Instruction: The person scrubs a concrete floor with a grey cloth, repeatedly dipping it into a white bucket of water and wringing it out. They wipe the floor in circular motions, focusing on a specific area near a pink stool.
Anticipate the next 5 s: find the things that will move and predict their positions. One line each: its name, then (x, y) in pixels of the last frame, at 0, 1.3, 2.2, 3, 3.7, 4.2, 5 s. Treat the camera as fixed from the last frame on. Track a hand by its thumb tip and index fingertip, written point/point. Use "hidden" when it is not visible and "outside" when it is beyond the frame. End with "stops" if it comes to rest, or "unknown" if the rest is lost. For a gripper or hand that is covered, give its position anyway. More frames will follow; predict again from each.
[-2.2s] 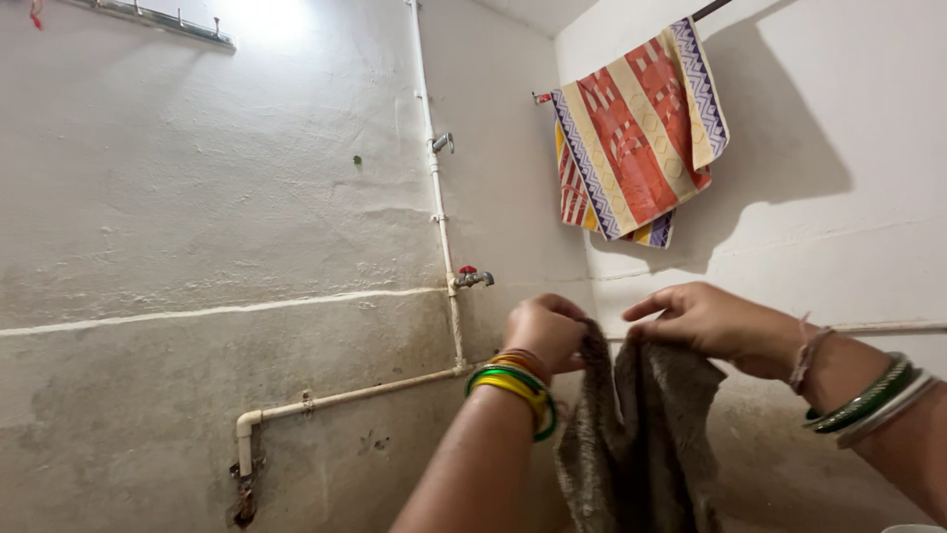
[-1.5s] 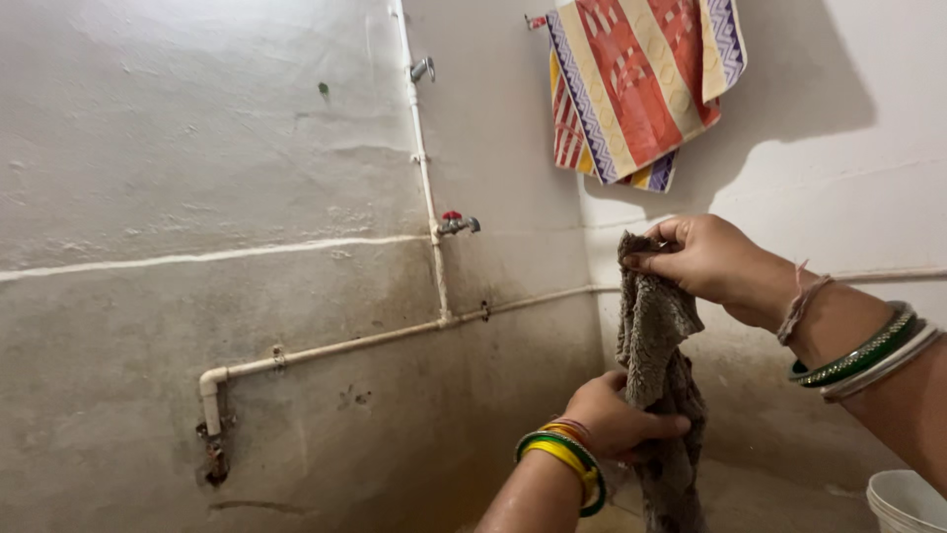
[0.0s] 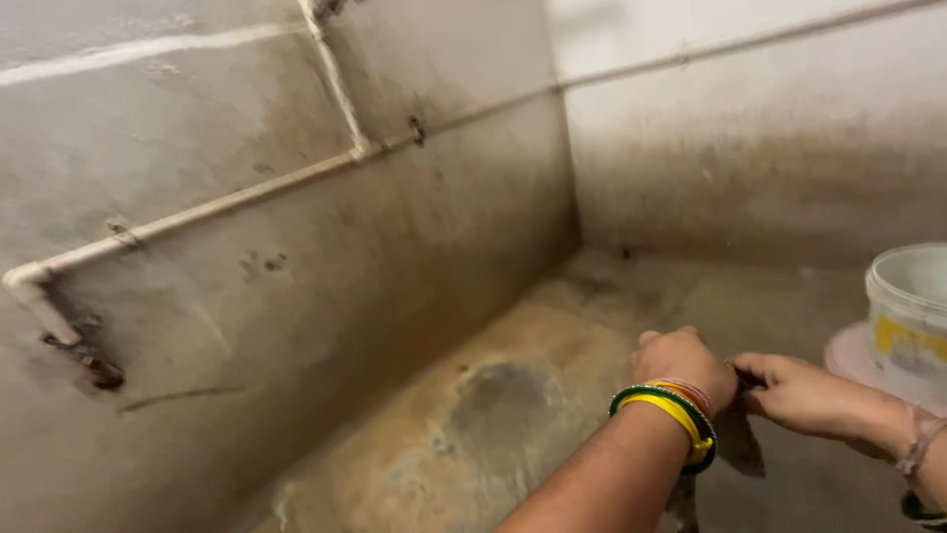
grey cloth: (728, 437) (668, 455) (683, 504) (698, 484) (684, 462) (674, 448) (678, 484)
white plastic bucket: (910, 318) (910, 318) (868, 343) (684, 499) stops
left hand: (727, 367)/(690, 343) (659, 468)/(651, 464) (645, 509)/(648, 506) (681, 496)/(668, 465) (683, 528)/(677, 523) (676, 453)/(670, 435) (678, 496)/(669, 473)
right hand: (731, 391)/(708, 367) (690, 449)/(691, 420) (940, 376)/(933, 382) (739, 503)/(755, 440) (704, 491)/(671, 458) (687, 485)/(687, 448) (687, 484)/(678, 460)

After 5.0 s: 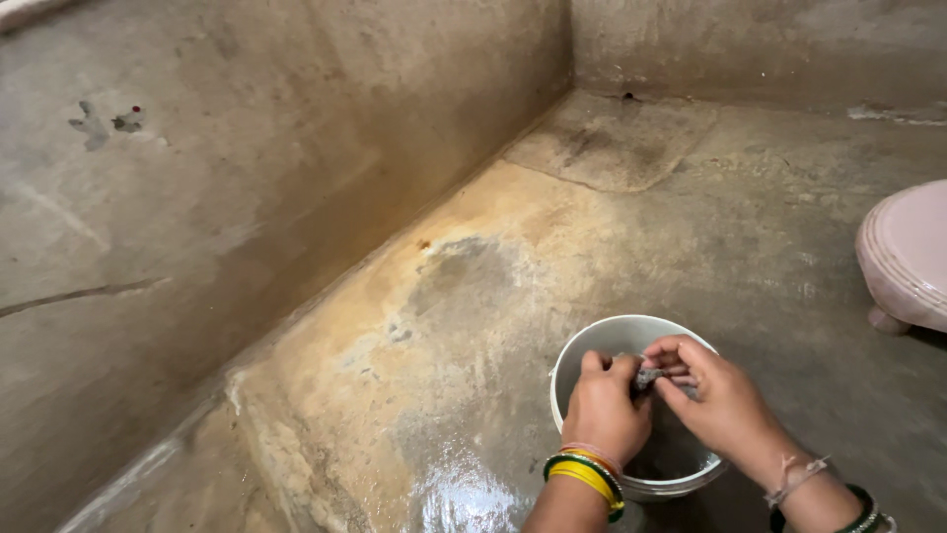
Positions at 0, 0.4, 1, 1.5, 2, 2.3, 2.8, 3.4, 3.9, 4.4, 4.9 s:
grey cloth: (645, 381) hidden hidden hidden (653, 402) (674, 336) (658, 374) (644, 428) (687, 317) (666, 390) (654, 433)
left hand: (644, 394)/(636, 367) (636, 443)/(635, 442) (636, 418)/(649, 404) (628, 423)/(624, 415) (631, 364)/(637, 359) (651, 245)/(654, 226) (648, 322)/(653, 320) (628, 388)/(625, 387) (647, 224)/(650, 202) (632, 430)/(625, 428) (656, 396)/(645, 384)
right hand: (657, 381)/(650, 353) (673, 385)/(645, 355) (663, 377)/(646, 348) (667, 368)/(647, 342) (686, 350)/(672, 318) (693, 342)/(678, 322) (693, 342)/(673, 328) (679, 356)/(665, 337) (681, 359)/(668, 338) (673, 360)/(662, 338) (682, 371)/(661, 337)

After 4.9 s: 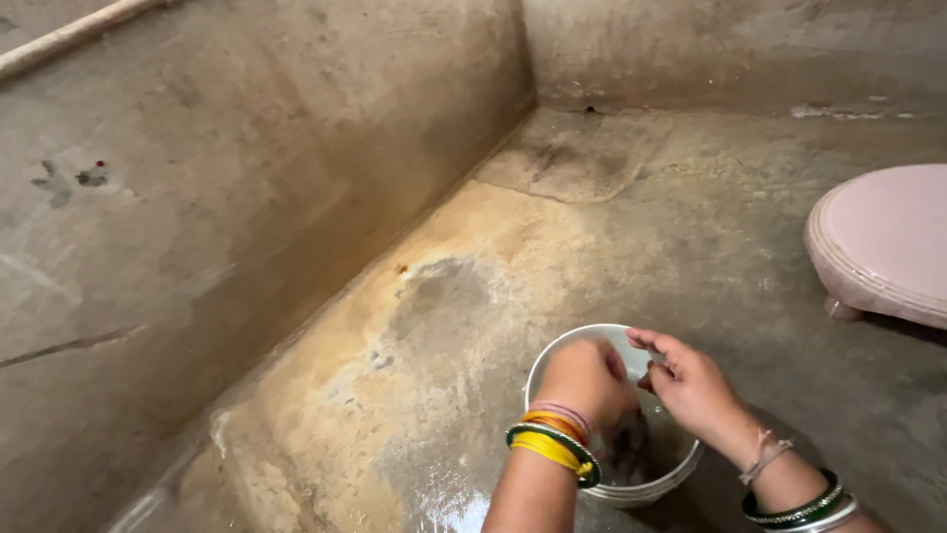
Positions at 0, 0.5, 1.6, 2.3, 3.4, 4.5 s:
grey cloth: (624, 429) (614, 344) (605, 368) (618, 379) (612, 403) (638, 437)
left hand: (624, 393)/(613, 382) (599, 271)/(586, 261) (622, 385)/(587, 348) (622, 410)/(680, 383) (598, 428)/(589, 395) (635, 381)/(634, 362)
right hand: (651, 366)/(629, 335) (642, 416)/(621, 378) (618, 435)/(609, 330) (624, 422)/(613, 385) (632, 418)/(609, 388) (615, 415)/(609, 388)

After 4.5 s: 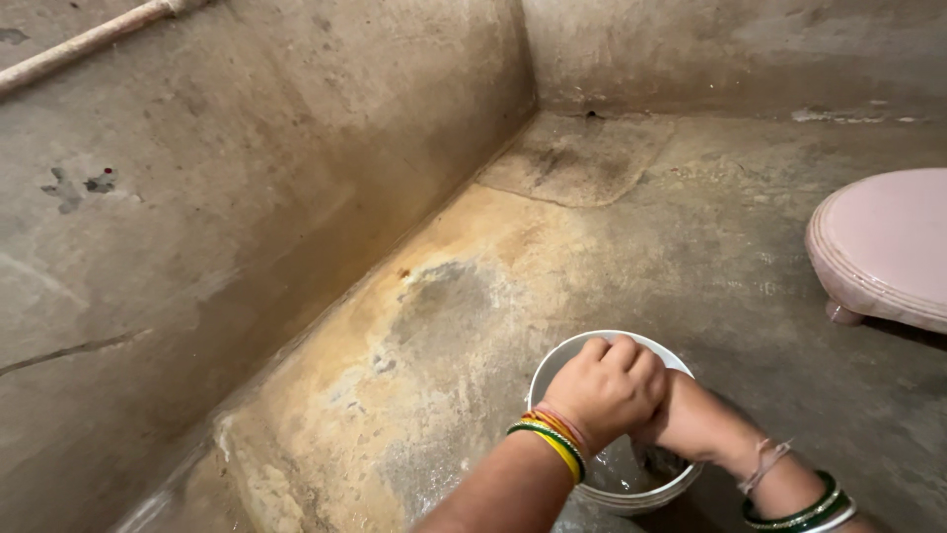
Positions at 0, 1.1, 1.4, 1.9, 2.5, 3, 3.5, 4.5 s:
grey cloth: (651, 444) (624, 387) (632, 374) (627, 398) (618, 410) (601, 362) (619, 382) (611, 436)
left hand: (649, 388)/(648, 368) (592, 408)/(581, 377) (632, 412)/(676, 366) (603, 400)/(608, 370) (622, 444)/(592, 434) (556, 318)/(585, 338) (597, 368)/(625, 338) (629, 454)/(614, 428)
right hand: (627, 422)/(621, 394) (605, 408)/(622, 369) (637, 383)/(625, 357) (614, 417)/(620, 365) (633, 415)/(624, 353) (607, 399)/(613, 351) (602, 408)/(592, 380) (624, 401)/(628, 361)

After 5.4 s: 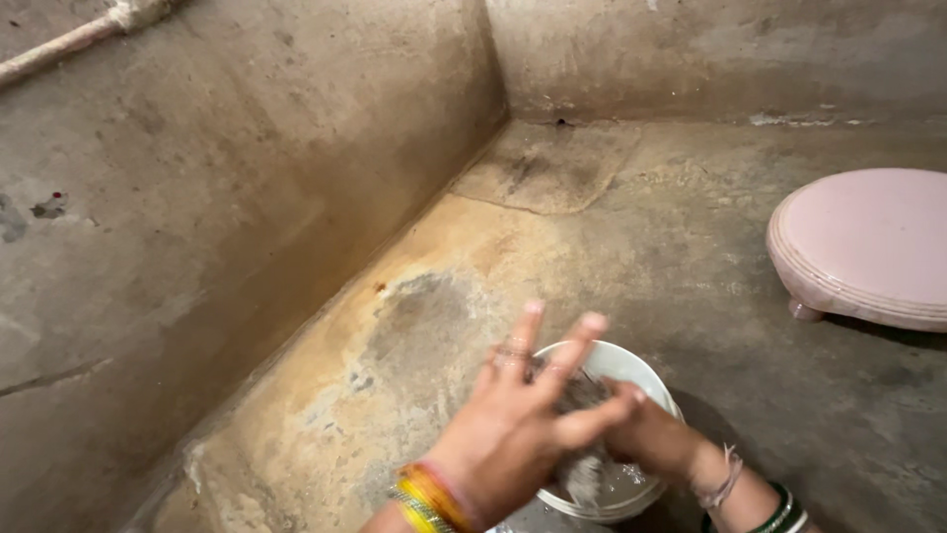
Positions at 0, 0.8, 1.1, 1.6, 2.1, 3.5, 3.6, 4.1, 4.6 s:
grey cloth: (584, 429) (605, 367) (735, 286) (690, 312) (607, 335) hidden hidden hidden (515, 266)
white plastic bucket: (599, 432) (599, 432) (586, 419) (459, 322) (342, 308) stops
left hand: (557, 443)/(631, 397) (576, 305)/(546, 339) (674, 448)/(681, 389) (504, 351)/(521, 322) (570, 421)/(547, 341) unknown
right hand: (594, 425)/(570, 400) (652, 380)/(648, 338) (750, 302)/(786, 273) (717, 313)/(731, 298) (639, 348)/(636, 319) unknown

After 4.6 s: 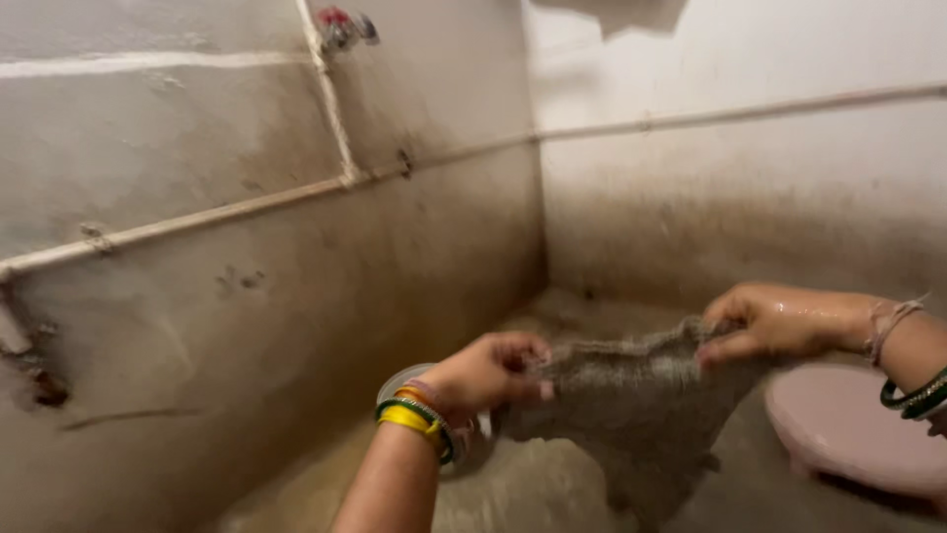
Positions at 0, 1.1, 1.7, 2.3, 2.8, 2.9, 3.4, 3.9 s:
grey cloth: (639, 407) (631, 531) outside (623, 524) outside outside outside outside
left hand: (544, 399)/(552, 380) outside/(610, 532) outside outside/(634, 521) outside outside outside outside
right hand: (710, 373)/(722, 373) outside/(628, 525) outside outside/(632, 502) outside outside outside/(653, 516) outside

